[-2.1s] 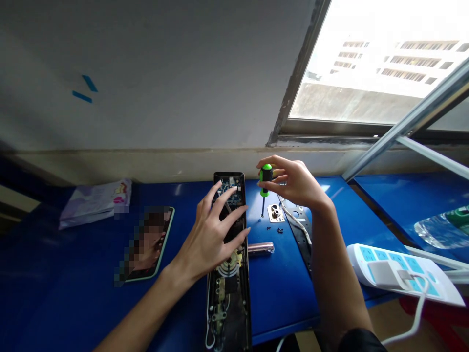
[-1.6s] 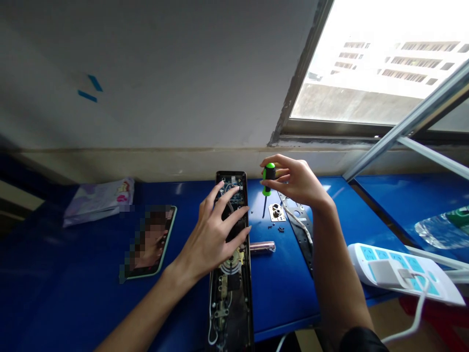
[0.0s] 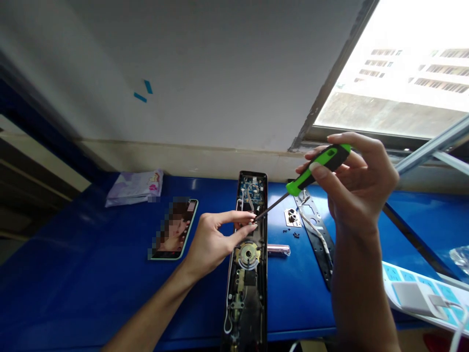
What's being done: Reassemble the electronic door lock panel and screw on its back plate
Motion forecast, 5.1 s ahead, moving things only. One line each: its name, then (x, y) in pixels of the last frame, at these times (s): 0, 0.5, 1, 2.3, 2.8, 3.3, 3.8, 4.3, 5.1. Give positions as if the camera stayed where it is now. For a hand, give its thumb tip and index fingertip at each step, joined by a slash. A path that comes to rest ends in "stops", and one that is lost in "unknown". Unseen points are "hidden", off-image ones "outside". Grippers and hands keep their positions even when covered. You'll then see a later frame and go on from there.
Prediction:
green and black screwdriver: (303, 180) (303, 183) (284, 181) (244, 205) (254, 207) (249, 202) (249, 202) (259, 202) (254, 198)
left hand: (254, 227)/(255, 218) (256, 227)/(257, 220) (250, 224)/(253, 217) (243, 230)/(242, 208) stops
right hand: (308, 171)/(326, 143) (308, 174)/(329, 144) (282, 186)/(300, 135) (256, 202)/(244, 179) (258, 200)/(252, 179) (266, 188)/(246, 168) (255, 196)/(246, 174) (257, 195)/(255, 174) (258, 193)/(245, 171)

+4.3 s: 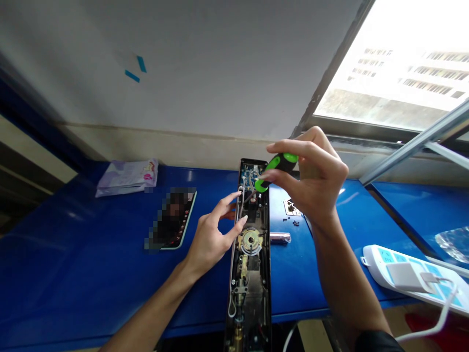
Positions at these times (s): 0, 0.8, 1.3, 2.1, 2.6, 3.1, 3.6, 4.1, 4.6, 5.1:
green and black screwdriver: (269, 177) (263, 173) (262, 175) (259, 177) (276, 167) (303, 180) (299, 180) (328, 170) (324, 174) (317, 179)
small black screw: hidden hidden hidden hidden hidden hidden (299, 213) (279, 220) (268, 220) (261, 222)
left hand: (246, 219)/(240, 194) (245, 218)/(240, 194) (246, 219)/(241, 195) (245, 220)/(242, 196) (243, 218)/(240, 194) (283, 220)/(287, 209) (278, 218)/(282, 208) (274, 222)/(276, 216) (267, 223)/(266, 222) (261, 223)/(262, 221)
right hand: (266, 170)/(265, 147) (267, 168)/(255, 143) (268, 173)/(250, 145) (264, 175)/(249, 143) (280, 170)/(278, 130) (296, 177)/(293, 165) (292, 178)/(289, 165) (327, 155)/(335, 126) (320, 173)/(342, 126) (307, 187)/(353, 134)

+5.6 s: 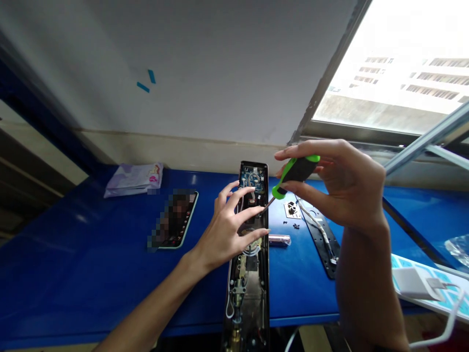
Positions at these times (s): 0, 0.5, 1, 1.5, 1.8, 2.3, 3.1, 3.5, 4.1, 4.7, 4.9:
green and black screwdriver: (287, 181) (275, 186) (276, 190) (280, 195) (276, 188) (279, 193) (282, 190) (284, 190) (281, 187) (279, 193) (278, 184)
left hand: (264, 230)/(263, 211) (262, 229)/(260, 210) (238, 226)/(233, 197) (238, 231)/(227, 191) (237, 233)/(225, 192) (240, 235)/(237, 197) (240, 234)/(241, 197) stops
right hand: (284, 190)/(284, 155) (269, 195)/(263, 170) (281, 188)/(272, 161) (275, 194)/(279, 164) (287, 185)/(281, 158) (279, 189)/(284, 168) (282, 184)/(287, 162) (277, 186)/(282, 161) (292, 182)/(278, 150) (269, 192)/(270, 172) (278, 187)/(271, 151)

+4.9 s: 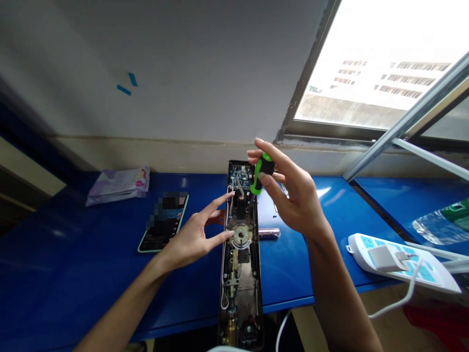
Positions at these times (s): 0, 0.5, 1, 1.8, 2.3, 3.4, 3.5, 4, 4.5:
green and black screwdriver: (259, 178) (270, 182) (271, 184) (301, 184) (282, 190) (254, 180) (248, 183) (239, 187) (238, 188)
small black screw: hidden hidden (258, 203) (245, 212) (235, 222) (228, 205) (227, 205) hidden hidden
left hand: (233, 231)/(232, 193) (238, 227)/(231, 187) (254, 220)/(255, 191) (251, 216)/(250, 218) (245, 224)/(241, 227) (243, 225)/(240, 206) (242, 225)/(239, 205) (238, 226)/(236, 205) (237, 226)/(237, 205)
right hand: (260, 181)/(251, 149) (269, 186)/(277, 155) (267, 182)/(270, 169) (298, 186)/(340, 151) (276, 195)/(307, 150) (251, 193)/(260, 150) (247, 194)/(248, 156) (234, 197)/(230, 170) (232, 196)/(228, 169)

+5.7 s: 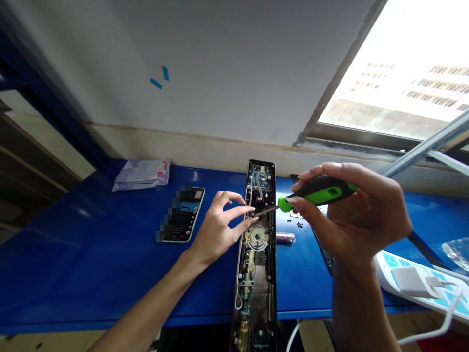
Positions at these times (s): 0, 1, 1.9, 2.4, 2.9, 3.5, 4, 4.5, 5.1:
green and black screwdriver: (304, 198) (321, 193) (284, 194) (279, 193) (277, 189) (274, 191) (273, 190) (270, 191) (275, 193)
small black screw: (253, 215) (262, 215) hidden hidden hidden hidden hidden hidden hidden
left hand: (254, 217)/(256, 210) (261, 222)/(260, 211) (259, 225)/(257, 205) (257, 224)/(255, 206) (254, 222)/(254, 198) stops
right hand: (289, 202)/(337, 168) (298, 189)/(337, 160) (270, 191)/(280, 169) (264, 196)/(271, 166) (285, 182)/(276, 156) (276, 185)/(274, 161) (279, 178)/(270, 157) (285, 179)/(267, 154) (275, 182)/(274, 163)

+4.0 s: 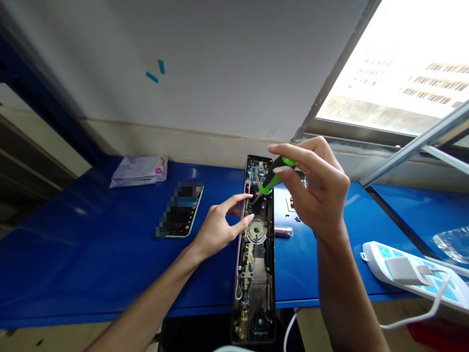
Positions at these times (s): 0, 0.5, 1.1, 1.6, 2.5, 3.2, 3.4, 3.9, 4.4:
green and black screwdriver: (271, 180) (269, 180) (273, 183) (276, 186) (278, 190) (313, 222) (290, 237) (276, 232) (280, 239)
left hand: (252, 217)/(252, 197) (252, 217)/(252, 196) (253, 218)/(253, 196) (253, 217)/(252, 196) (253, 217)/(250, 194) (246, 209)/(244, 190) (246, 207)/(240, 186) (242, 195)/(241, 175) (282, 208)/(285, 202)
right hand: (278, 171)/(268, 150) (283, 172)/(265, 147) (273, 175)/(272, 156) (273, 175)/(269, 154) (264, 185)/(268, 163) (298, 215)/(315, 226) (280, 231)/(293, 238) (271, 230)/(273, 233) (292, 200)/(295, 197)

